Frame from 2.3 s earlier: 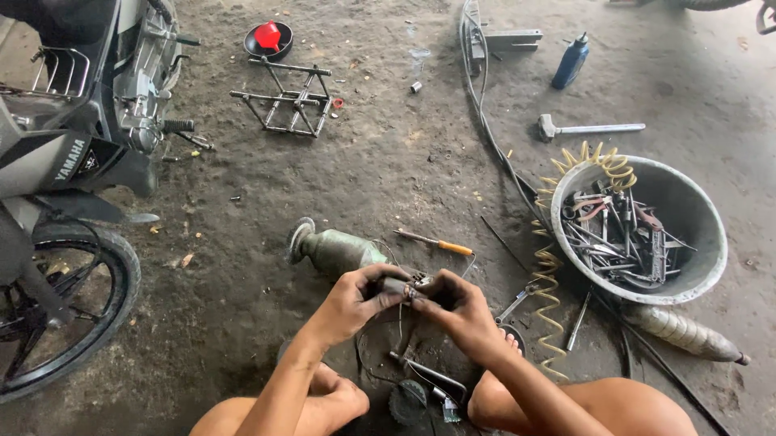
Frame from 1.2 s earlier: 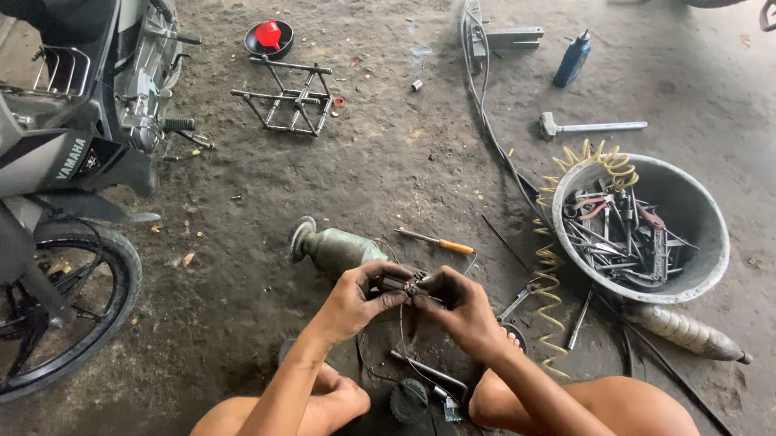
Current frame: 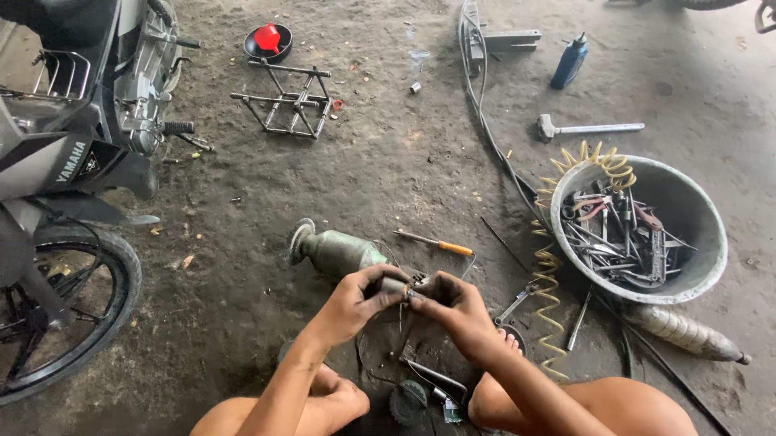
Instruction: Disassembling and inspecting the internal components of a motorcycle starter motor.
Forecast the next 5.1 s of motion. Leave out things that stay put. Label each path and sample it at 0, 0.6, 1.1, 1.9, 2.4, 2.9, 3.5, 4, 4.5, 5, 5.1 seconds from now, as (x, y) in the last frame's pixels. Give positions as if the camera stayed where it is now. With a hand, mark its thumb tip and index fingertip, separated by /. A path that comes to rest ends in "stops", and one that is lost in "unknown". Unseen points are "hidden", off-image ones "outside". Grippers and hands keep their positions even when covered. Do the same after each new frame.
strip of sandpaper: (415, 305) (411, 314) (434, 292) (420, 305) (416, 307) (420, 301) (417, 316) (419, 316) (425, 308) (421, 311) (419, 311)
right hand: (414, 308)/(421, 299) (418, 303)/(422, 294) (453, 271)/(450, 264) (422, 296)/(423, 279) (422, 305)/(422, 280) (425, 317)/(422, 290) (426, 312)/(426, 301) (423, 309)/(428, 302) (428, 306)/(430, 298) (424, 306)/(428, 299) (421, 308)/(425, 301)

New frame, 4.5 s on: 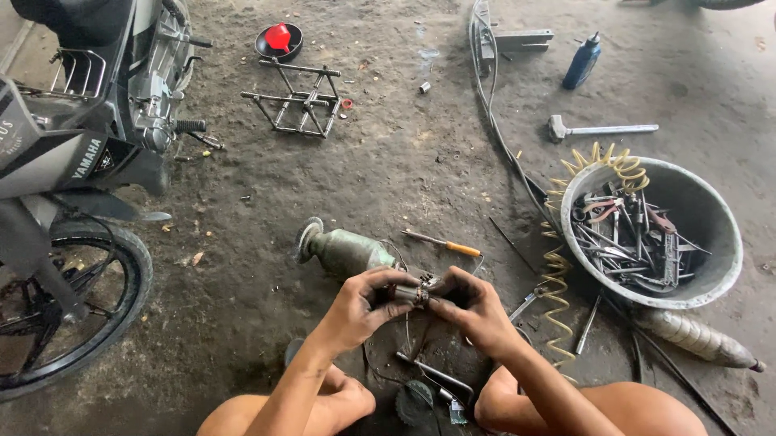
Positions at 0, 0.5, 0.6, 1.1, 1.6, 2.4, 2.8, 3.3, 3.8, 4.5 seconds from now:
left hand: (410, 308)/(416, 283) (407, 300)/(415, 276) (407, 290)/(412, 277) (410, 301)/(414, 282) (406, 300)/(416, 275) (408, 296)/(413, 285) (409, 305)/(414, 279) (406, 291)/(410, 278) (401, 284)/(404, 280) (411, 294)/(411, 277)

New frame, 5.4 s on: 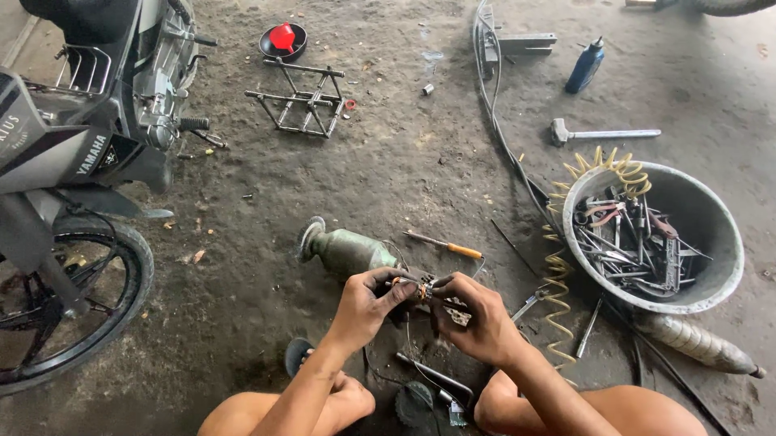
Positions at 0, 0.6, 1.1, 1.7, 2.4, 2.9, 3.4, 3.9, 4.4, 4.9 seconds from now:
left hand: (412, 290)/(413, 284) (412, 290)/(415, 285) (410, 286)/(411, 290) (414, 293)/(415, 288) (424, 305)/(424, 283) (417, 308)/(421, 285) (415, 297)/(417, 290) (410, 289)/(415, 290) (416, 307)/(420, 283) (411, 293)/(419, 285)

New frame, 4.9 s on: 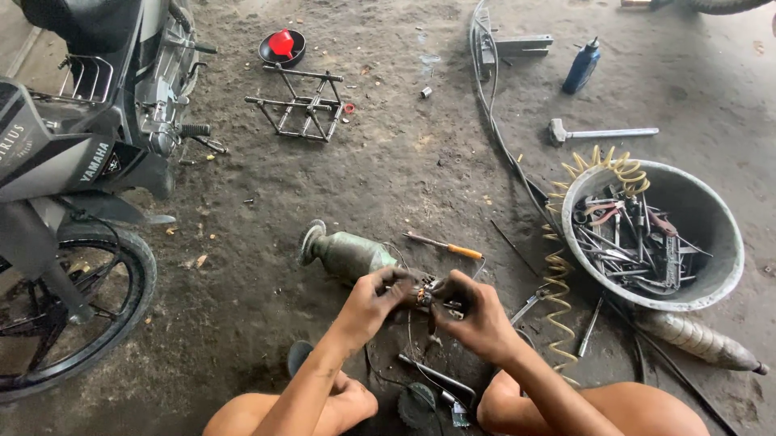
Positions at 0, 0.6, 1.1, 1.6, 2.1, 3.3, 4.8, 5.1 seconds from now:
left hand: (412, 294)/(419, 286) (418, 313)/(423, 287) (411, 290)/(418, 288) (415, 301)/(418, 287) (414, 291)/(419, 287) (423, 303)/(426, 288) stops

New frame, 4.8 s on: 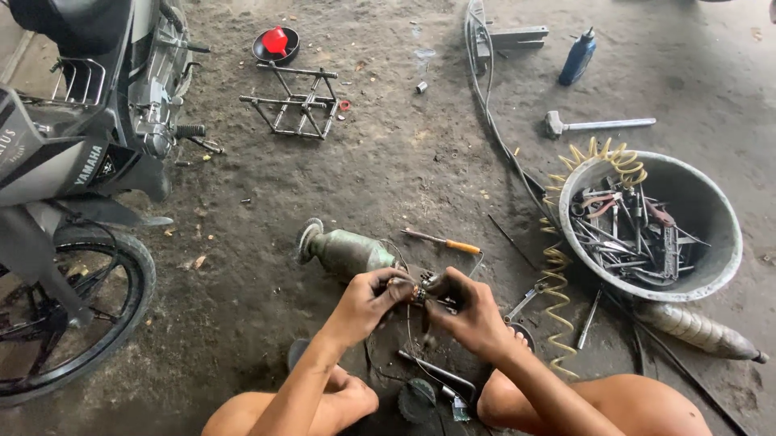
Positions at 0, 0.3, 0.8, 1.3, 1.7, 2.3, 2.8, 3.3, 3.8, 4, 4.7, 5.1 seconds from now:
starter motor armature: (406, 288) (406, 288) (394, 281) (393, 279) (389, 275) (407, 286) (412, 295) (417, 285) (423, 288) (419, 291) (384, 289) (360, 288)
strip of sandpaper: (427, 319) (426, 319) (431, 293) (442, 288) (457, 304) (442, 322) (447, 324) (465, 325) (469, 326) (468, 326) (396, 312) hidden
left hand: (413, 294)/(418, 281) (413, 299)/(415, 281) (399, 288)/(403, 275) (396, 289)/(397, 271) (397, 293)/(388, 272) (409, 305)/(400, 301) (418, 310)/(408, 295) (426, 306)/(417, 276) (423, 307)/(422, 284) (416, 302)/(415, 279) (380, 277)/(387, 271) (351, 265)/(365, 266)
right hand: (429, 311)/(432, 298) (428, 310)/(431, 299) (431, 303)/(434, 282) (456, 289)/(468, 268) (468, 277)/(459, 271) (431, 295)/(420, 285) (429, 297)/(425, 288) (443, 282)/(437, 254) (440, 282)/(430, 278) (441, 283)/(437, 282) (411, 325)/(419, 311) (512, 293)/(511, 260)

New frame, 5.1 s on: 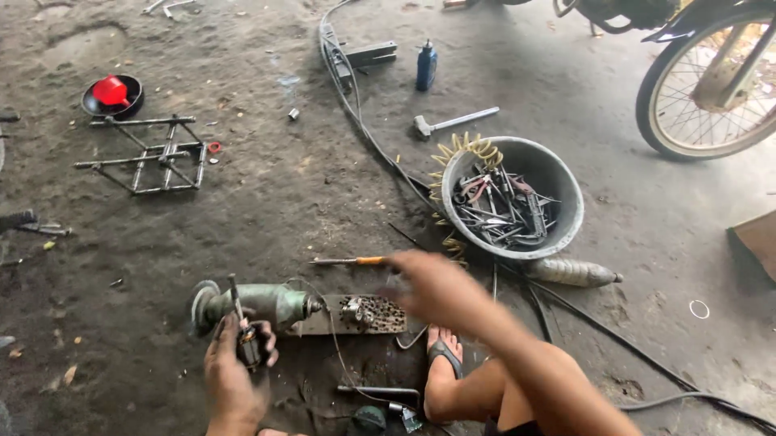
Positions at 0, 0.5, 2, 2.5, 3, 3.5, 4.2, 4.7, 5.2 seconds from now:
starter motor armature: (247, 339) (249, 336) hidden hidden hidden (258, 368) (383, 236) (298, 224) (309, 260)
grey basin of tools: (512, 197) (522, 200) (530, 239) stops
red air blow gun: (521, 187) (521, 187) (521, 187) (521, 187) (524, 214) (519, 167) (412, 211) (323, 210) (333, 264)
yellow coiled air hose: (441, 203) (441, 203) (431, 219) (448, 212) (443, 229) (458, 236) (458, 236) (456, 249) (419, 231)
left hand: (231, 319)/(248, 314) (322, 348)/(340, 346) (441, 323)/(450, 323) (439, 319)/(450, 325) (439, 321)/(451, 325) (442, 315)/(457, 315) (409, 223)/(408, 233) (322, 214)/(331, 217) (327, 275)/(330, 258)
right hand: (387, 297)/(382, 267) (486, 255)/(491, 243) (484, 221)/(489, 218) (555, 235)/(543, 227) (536, 237)/(531, 240) (528, 192)/(525, 195) (429, 227)/(427, 233) (414, 289)/(419, 278) (407, 248)/(386, 221)

